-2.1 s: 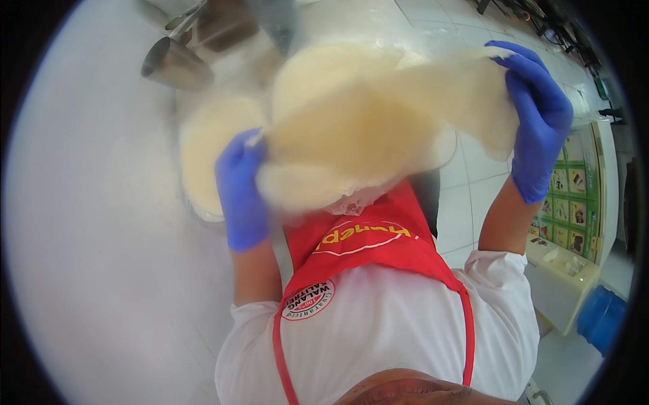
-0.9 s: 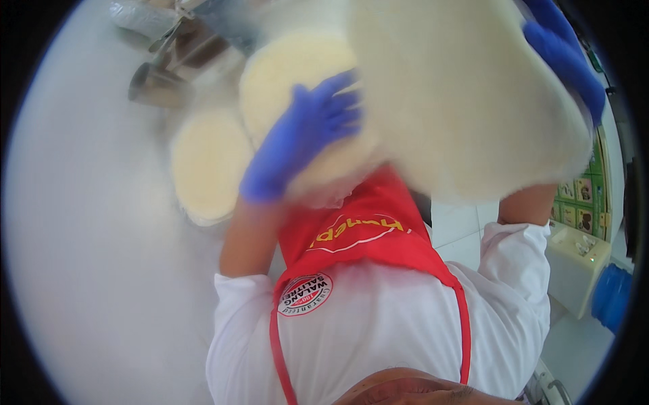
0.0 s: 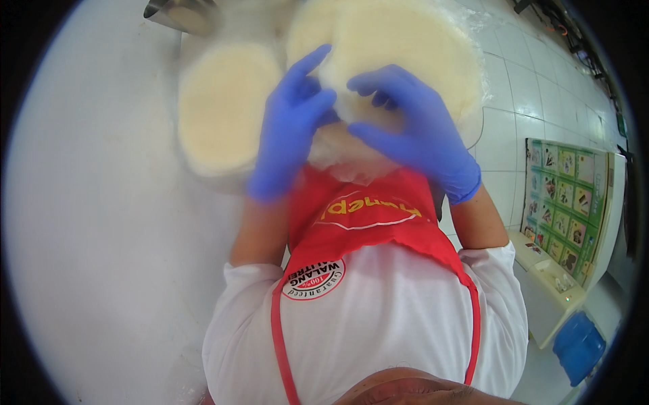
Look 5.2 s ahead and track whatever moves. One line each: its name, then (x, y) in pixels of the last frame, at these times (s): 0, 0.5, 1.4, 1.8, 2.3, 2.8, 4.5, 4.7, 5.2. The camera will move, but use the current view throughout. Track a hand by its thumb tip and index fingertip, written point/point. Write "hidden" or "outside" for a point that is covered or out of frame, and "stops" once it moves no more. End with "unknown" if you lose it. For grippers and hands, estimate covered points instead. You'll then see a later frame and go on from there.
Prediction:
thin round pale pastry wrapper: (401, 53) (403, 54) (386, 51) (389, 36) (382, 60) (379, 74) (396, 96) (393, 89) (400, 100)
left hand: (327, 97)/(319, 54) (340, 91)/(332, 49) (343, 97)/(346, 78) (343, 82)/(348, 60) (339, 79)/(353, 48) (315, 79)/(321, 52) (388, 41)/(388, 24) (368, 25)/(361, 15) (376, 32)/(395, 15)
right hand: (362, 122)/(359, 88) (359, 114)/(361, 83) (389, 86)/(380, 79) (397, 77)/(378, 67) (406, 73)/(396, 54) (434, 85)/(416, 52) (418, 60)/(427, 53) (438, 50)/(449, 51) (408, 56)/(424, 38)

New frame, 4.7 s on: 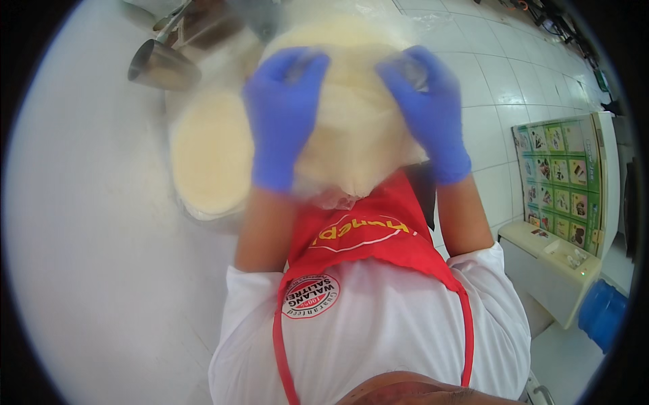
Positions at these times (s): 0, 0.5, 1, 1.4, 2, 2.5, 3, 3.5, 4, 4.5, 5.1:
thin round pale pastry wrapper: (350, 116) (356, 125) (351, 116) (345, 112) (345, 107) (352, 114) (348, 91) (351, 99) (352, 107) (343, 99) (364, 122)
left hand: (317, 64)/(311, 56) (322, 70)/(336, 50) (337, 73)/(336, 59) (318, 66)/(318, 48) (297, 60)/(287, 53) (344, 65)/(336, 51) (310, 42)/(309, 34) (328, 44)/(320, 43) (339, 53)/(334, 41) (295, 59)/(292, 47) (353, 108)/(353, 85)
right hand: (380, 71)/(392, 68) (355, 85)/(367, 63) (370, 70)/(377, 65) (382, 70)/(380, 54) (380, 60)/(391, 57) (382, 60)/(396, 53) (418, 55)/(411, 35) (385, 48)/(385, 53) (368, 65)/(369, 55) (396, 59)/(395, 60) (391, 77)/(392, 61)

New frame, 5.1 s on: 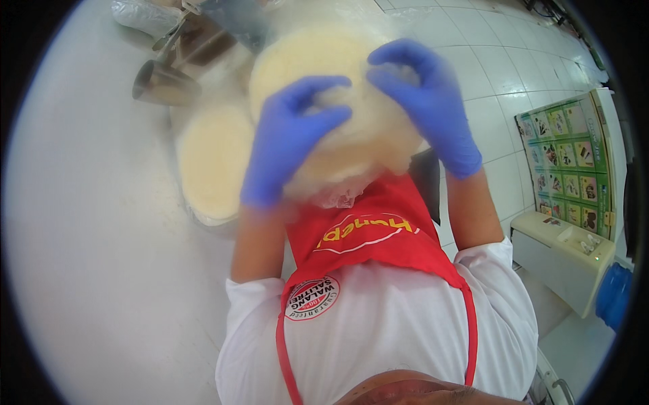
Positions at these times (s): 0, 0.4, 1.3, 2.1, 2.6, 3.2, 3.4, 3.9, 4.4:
thin round pale pastry wrapper: (355, 122) (309, 106) (177, 191) (208, 176) (228, 156) (213, 160) stops
thin round pale pastry wrapper: hidden (413, 55) (370, 33) (370, 33) (370, 33) (370, 46) (357, 56) (344, 48) (225, 125)
left hand: (342, 109)/(341, 88) (250, 86)/(244, 66) (108, 185)/(103, 164) (144, 175)/(139, 160) (181, 155)/(171, 143) (211, 118)/(203, 102) (272, 62)/(265, 48) (302, 39)/(302, 35) (185, 152)/(183, 139)
right hand: (374, 76)/(375, 60) (453, 24)/(465, 5) (183, 137)/(187, 117) (183, 125)/(189, 122) (220, 115)/(209, 114) (325, 43)/(314, 18) (324, 48)/(319, 27) (330, 48)/(324, 18) (165, 95)/(166, 76)

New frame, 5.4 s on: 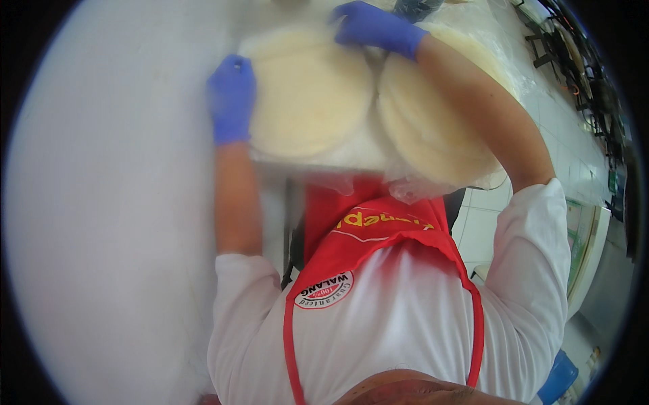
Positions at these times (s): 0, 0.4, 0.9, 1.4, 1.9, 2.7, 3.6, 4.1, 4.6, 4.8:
bunch of stuck-together round pastry wrappers: (441, 101) (441, 101) (441, 101) (454, 96) (464, 86) (470, 111) (460, 107) (462, 106) (458, 106) (456, 105)
left hand: (249, 61)/(240, 64) (259, 82)/(240, 59) (298, 142)/(300, 128) (286, 147)/(288, 137) (398, 131)/(399, 104) (385, 63)/(402, 49) (394, 113)/(393, 81) (423, 134)/(419, 92) (442, 152)/(435, 99) (441, 150)/(435, 98)
right hand: (339, 37)/(332, 22) (405, 77)/(382, 40) (485, 145)/(480, 117) (456, 148)/(458, 124) (473, 120)/(471, 114) (547, 110)/(555, 90) (419, 160)/(424, 133) (464, 140)/(460, 120) (464, 139)/(465, 115) (459, 142)/(464, 117)

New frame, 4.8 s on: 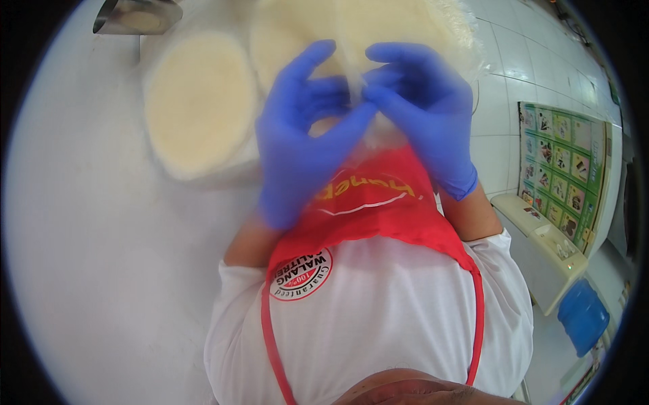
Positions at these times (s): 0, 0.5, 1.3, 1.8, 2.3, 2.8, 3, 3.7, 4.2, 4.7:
bunch of stuck-together round pastry wrappers: (360, 43) (357, 45) (357, 52) (374, 55) (421, 76) (369, 37) (364, 25) (367, 37) (364, 39) (347, 47)
left hand: (357, 107)/(322, 48) (343, 96)/(328, 54) (340, 92)/(337, 79) (324, 68)/(322, 32) (272, 38)/outside (293, 65)/(273, 36) (316, 74)/(275, 32) (329, 61)/(284, 10) (343, 75)/(304, 23) (321, 77)/(302, 47)
right hand: (374, 91)/(371, 54) (372, 91)/(372, 47) (378, 93)/(378, 29) (416, 55)/outside (476, 3)/outside (431, 5)/outside (364, 92)/(352, 53) (384, 60)/(373, 59) (369, 74)/(357, 68) (373, 61)/(366, 57)

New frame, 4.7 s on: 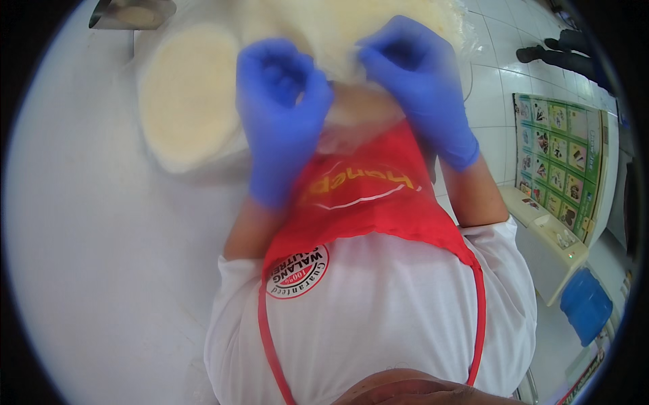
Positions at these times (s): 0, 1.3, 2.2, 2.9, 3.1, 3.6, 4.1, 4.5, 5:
bunch of stuck-together round pastry wrappers: (340, 43) (332, 47) (348, 41) (348, 41) (361, 35) (365, 50) (359, 45) (366, 54) (361, 35)
left hand: (315, 73)/(295, 45) (305, 66)/(293, 48) (310, 56)/(320, 22) (295, 36)/(272, 6) (337, 26)/outside (338, 9)/outside outside outside outside
right hand: (366, 56)/(359, 52) (370, 58)/(344, 39) (398, 55)/(359, 15) (406, 30)/outside (391, 22)/(381, 2) (380, 19)/(385, 6) (398, 5)/outside (380, 2)/(401, 12) outside

